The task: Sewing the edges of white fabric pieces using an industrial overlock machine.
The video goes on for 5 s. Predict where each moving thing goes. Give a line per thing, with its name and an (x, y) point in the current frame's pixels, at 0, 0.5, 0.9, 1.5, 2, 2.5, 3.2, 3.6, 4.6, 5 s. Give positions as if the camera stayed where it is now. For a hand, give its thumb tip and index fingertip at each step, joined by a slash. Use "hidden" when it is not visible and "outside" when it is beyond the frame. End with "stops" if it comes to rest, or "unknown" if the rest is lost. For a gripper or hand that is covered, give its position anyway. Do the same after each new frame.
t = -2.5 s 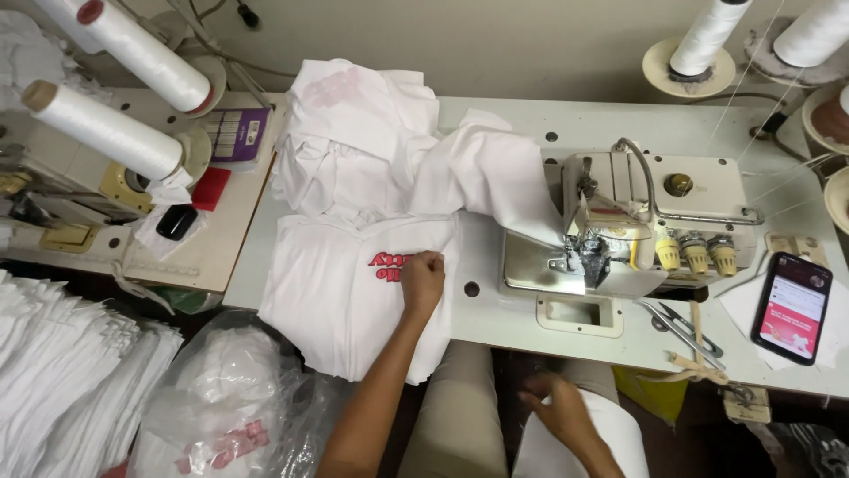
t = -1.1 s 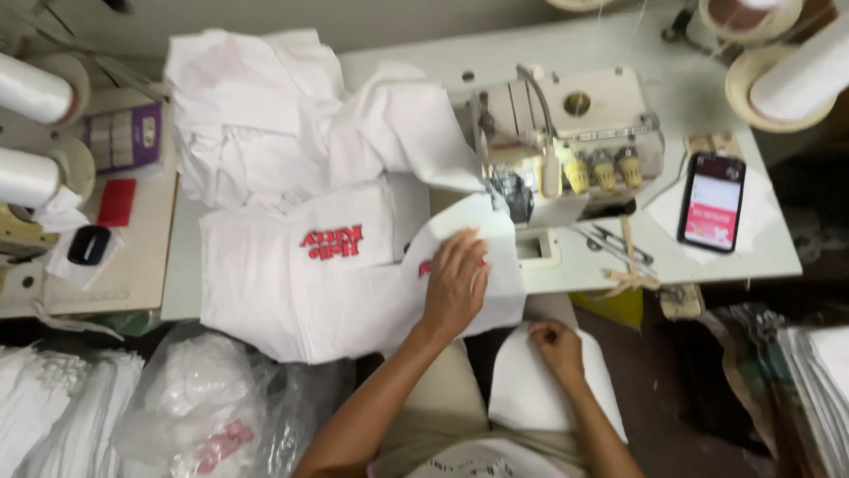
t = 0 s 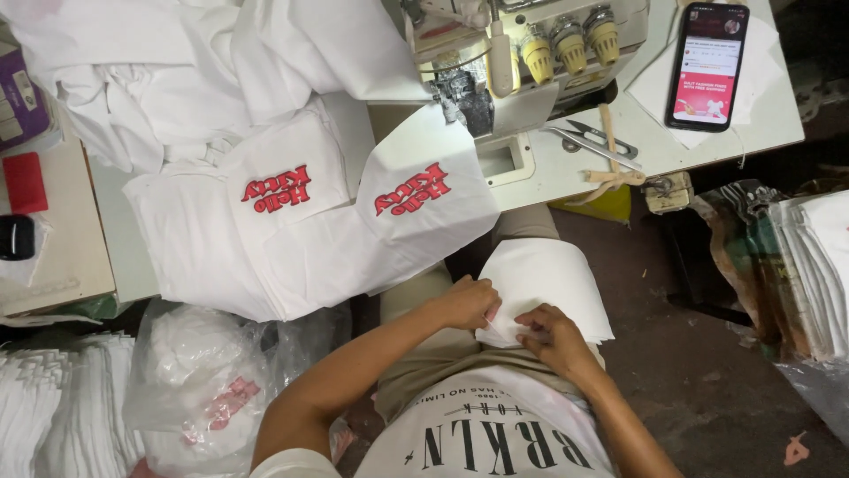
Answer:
white fabric panel with red Hello Kitty print: (391, 219) (391, 219) (391, 219) (406, 226) (407, 246) (332, 364) (439, 297) (419, 243) (406, 198) (386, 183)
plain white fabric panel: (541, 292) (563, 267) (417, 329) (416, 220) (418, 244) (342, 368) (452, 296) (426, 246) (413, 196) (394, 186)
left hand: (486, 325)/(488, 320) (531, 253)/(529, 247) (357, 242)/(364, 237) (443, 136)/(424, 128) (436, 150)/(428, 155) (196, 325)/(196, 316) (299, 274)/(310, 271) (384, 99)/(396, 98) (409, 99)/(400, 75) (324, 192)/(306, 169)
right hand: (523, 340)/(517, 323) (607, 290)/(603, 278) (501, 343)/(495, 345) (477, 211)/(478, 201) (476, 254)/(476, 250) (508, 358)/(507, 348) (576, 302)/(580, 298) (507, 261)/(513, 249) (464, 202)/(472, 195) (456, 189)/(459, 185)

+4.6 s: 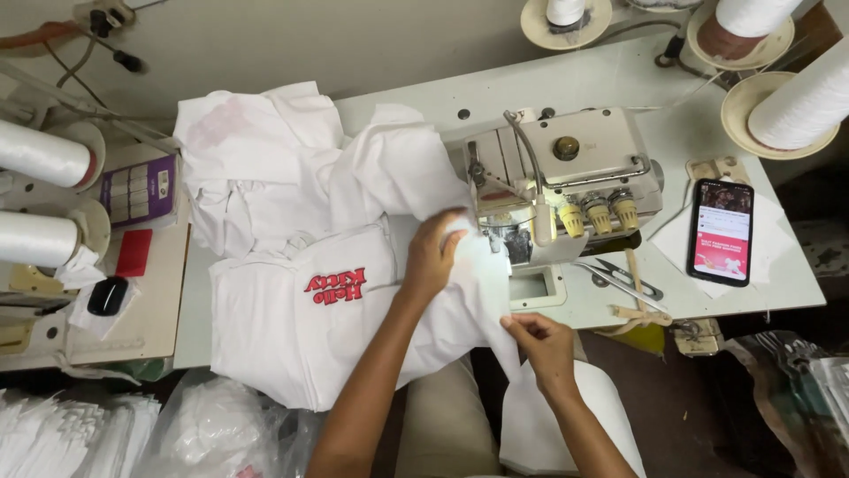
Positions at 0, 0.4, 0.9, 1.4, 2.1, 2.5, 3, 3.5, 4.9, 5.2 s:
white fabric panel with red Hello Kitty print: (451, 305) (434, 291) (421, 278) (416, 280) (391, 230) (389, 227) (399, 176) (407, 173) stops
plain white fabric panel: (458, 305) (441, 294) (428, 282) (423, 283) (395, 232) (392, 230) (403, 178) (411, 175) stops
white fabric panel with red Hello Kitty print: (305, 305) (305, 305) (305, 305) (305, 305) (305, 305) (305, 305) (305, 305) (296, 326) (428, 335) (440, 327)
sewn white fabric piece: (398, 162) (398, 162) (398, 162) (398, 162) (378, 143) (376, 145) (365, 140) (361, 148) stops
left hand: (466, 227)/(460, 207) (381, 291)/(369, 270) (492, 284)/(486, 262) (485, 275)/(471, 242) (433, 185)/(410, 162) (398, 264)/(416, 292) (377, 205)/(362, 187) (392, 256)/(381, 257) (492, 301)/(484, 279) (518, 459)/(516, 445)
right hand: (503, 316)/(510, 311) (496, 302)/(499, 299) (501, 311)/(504, 301) (506, 329)/(508, 329) (504, 269)/(508, 292) (523, 284)/(531, 309) (523, 285)/(536, 312) (472, 311)/(474, 322) (556, 370)/(554, 380) (596, 407)/(589, 407)

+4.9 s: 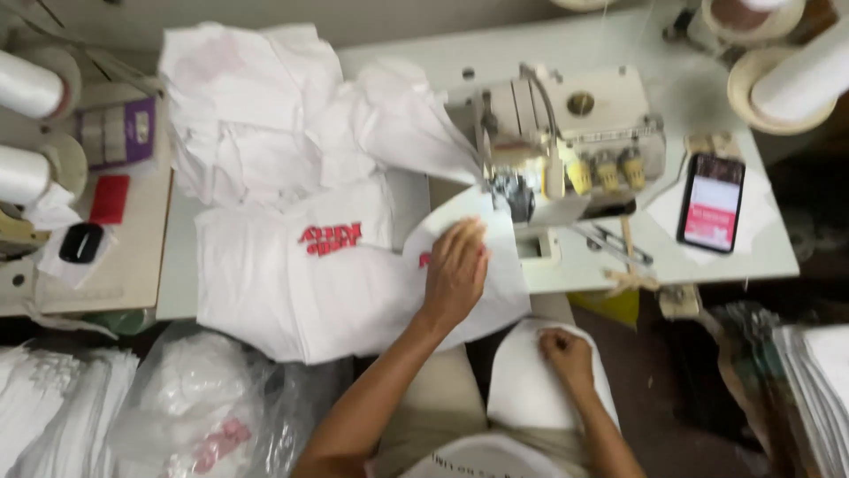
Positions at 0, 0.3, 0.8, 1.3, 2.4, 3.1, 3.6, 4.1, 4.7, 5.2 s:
white fabric panel with red Hello Kitty print: (431, 289) (442, 283) (442, 283) (442, 283) (438, 328) (451, 376) (447, 266) (467, 266) (429, 233) (397, 230)
plain white fabric panel: (547, 378) (549, 378) (557, 381) (527, 396) (455, 351) (437, 415) (455, 268) (477, 265) (437, 234) (405, 230)
left hand: (492, 262)/(485, 240) (504, 417)/(502, 405) (501, 381)/(508, 381) (442, 321)/(444, 323) (390, 282)/(396, 286) (344, 297)/(351, 301) (470, 196)/(470, 194) (489, 218)/(494, 201) (385, 234)/(372, 200) (480, 196)/(470, 161)
right hand: (544, 335)/(542, 345) (579, 371)/(572, 371) (541, 410)/(543, 400) (592, 413)/(582, 404) (535, 353)/(531, 344) (582, 408)/(592, 390) (517, 278)/(523, 262) (527, 278)/(529, 273) (496, 261)/(498, 262) (501, 259)/(499, 267)

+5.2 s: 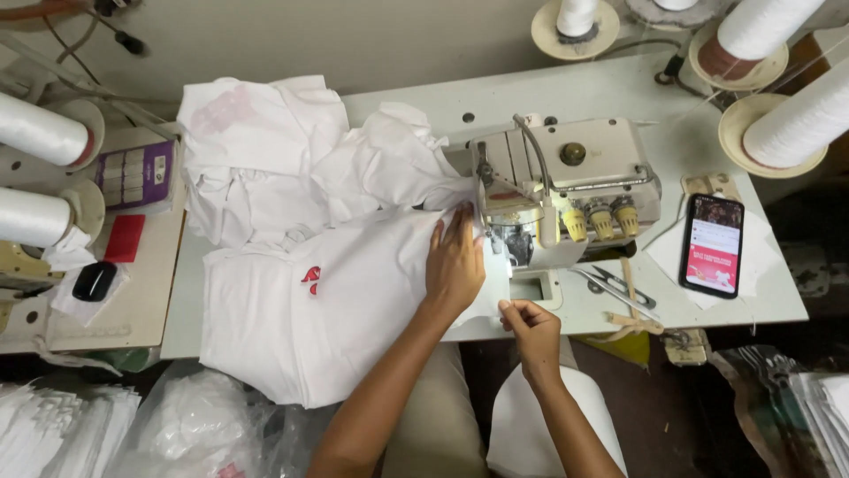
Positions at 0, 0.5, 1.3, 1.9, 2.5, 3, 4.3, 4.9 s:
white fabric panel with red Hello Kitty print: (398, 279) (410, 224) (387, 195) (372, 193) stops
plain white fabric panel: (405, 281) (413, 227) (390, 198) (376, 196) stops
white fabric panel with red Hello Kitty print: (272, 312) (272, 312) (272, 312) (285, 324) (281, 336) (427, 345) (422, 323) (422, 323)
plain white fabric panel: (550, 425) (550, 425) (550, 425) (550, 425) (550, 425) (550, 425) (559, 434) (585, 415)
left hand: (480, 244)/(470, 210) (440, 195)/(423, 173) (368, 175)/(366, 198) (359, 265)/(357, 264) (290, 277)/(293, 277) (466, 273)/(471, 256) (510, 432)/(514, 430) (544, 384)/(544, 383)
right hand: (502, 305)/(501, 313) (508, 284)/(511, 310) (526, 353)/(536, 384) (366, 341)/(377, 303) (330, 366)/(333, 368) (496, 373)/(497, 379) (549, 461)/(552, 454) (633, 434)/(630, 427)

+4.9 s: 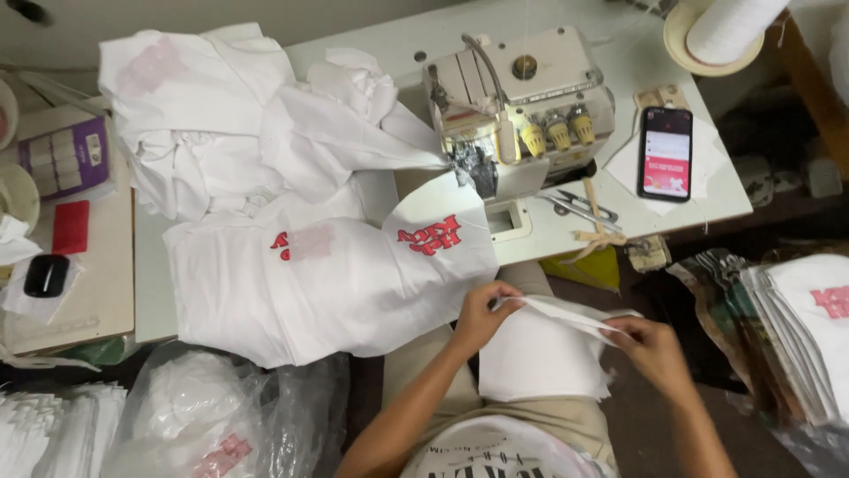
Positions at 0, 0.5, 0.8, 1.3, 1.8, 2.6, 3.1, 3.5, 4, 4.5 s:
white fabric panel with red Hello Kitty print: (398, 266) (398, 266) (418, 279) (403, 273) (412, 319) (431, 244) (427, 236) (414, 233) (386, 207) (370, 169)
plain white fabric panel: (560, 321) (420, 340) (425, 286) (412, 278) (412, 331) (438, 243) (433, 234) (421, 232) (392, 207) (374, 169)
left hand: (520, 300)/(520, 299) (414, 198)/(417, 194) (457, 187)/(444, 180) (410, 223)/(418, 219) (304, 304)/(300, 299) (452, 206)/(454, 189) (432, 174)/(438, 160) (395, 244)/(372, 218) (444, 186)/(427, 151) (413, 135)/(384, 104)
right hand: (604, 334)/(602, 329) (498, 355)/(497, 359) (491, 277)/(492, 277) (487, 303)/(486, 296) (526, 330)/(535, 331) (480, 242)/(478, 238) (484, 251)/(486, 247) (465, 228)/(469, 227) (472, 247)/(473, 248) (471, 205)/(476, 230)

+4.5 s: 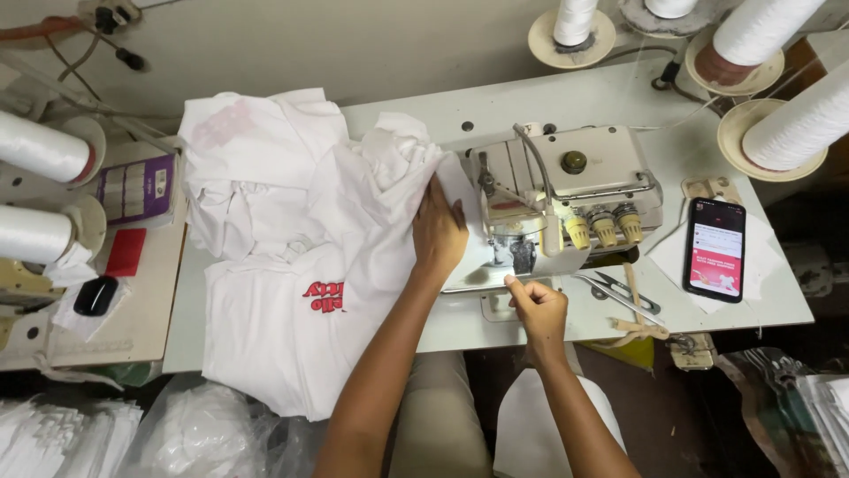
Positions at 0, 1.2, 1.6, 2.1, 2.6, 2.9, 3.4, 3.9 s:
white fabric panel with red Hello Kitty print: (398, 149) (388, 137) (384, 134) (365, 118) (363, 114) (363, 123) stops
white fabric panel with red Hello Kitty print: (361, 179) (350, 175) (353, 164) (355, 155) (342, 142) (337, 159) stops
white fabric panel with red Hello Kitty print: (411, 232) (427, 226) (423, 222) (423, 222) (410, 181) (418, 189) stops
plain white fabric panel: (415, 235) (431, 228) (427, 225) (427, 225) (415, 183) (423, 191) stops
white fabric panel with red Hello Kitty print: (289, 325) (289, 325) (289, 325) (289, 325) (289, 325) (289, 325) (293, 343) (367, 380)
left hand: (457, 205)/(432, 174) (408, 188)/(401, 170) (360, 111)/(335, 102) (350, 128)/(313, 106) (328, 153)/(333, 132) (388, 266)/(378, 252) (356, 286)/(357, 282) (446, 277)/(450, 272)
right hand: (508, 280)/(511, 306) (525, 289)/(535, 315) (526, 292)/(537, 318) (526, 290)/(536, 316) (525, 288)/(533, 313) (524, 291)/(532, 316) (379, 355)/(389, 317) (459, 376)/(454, 376)

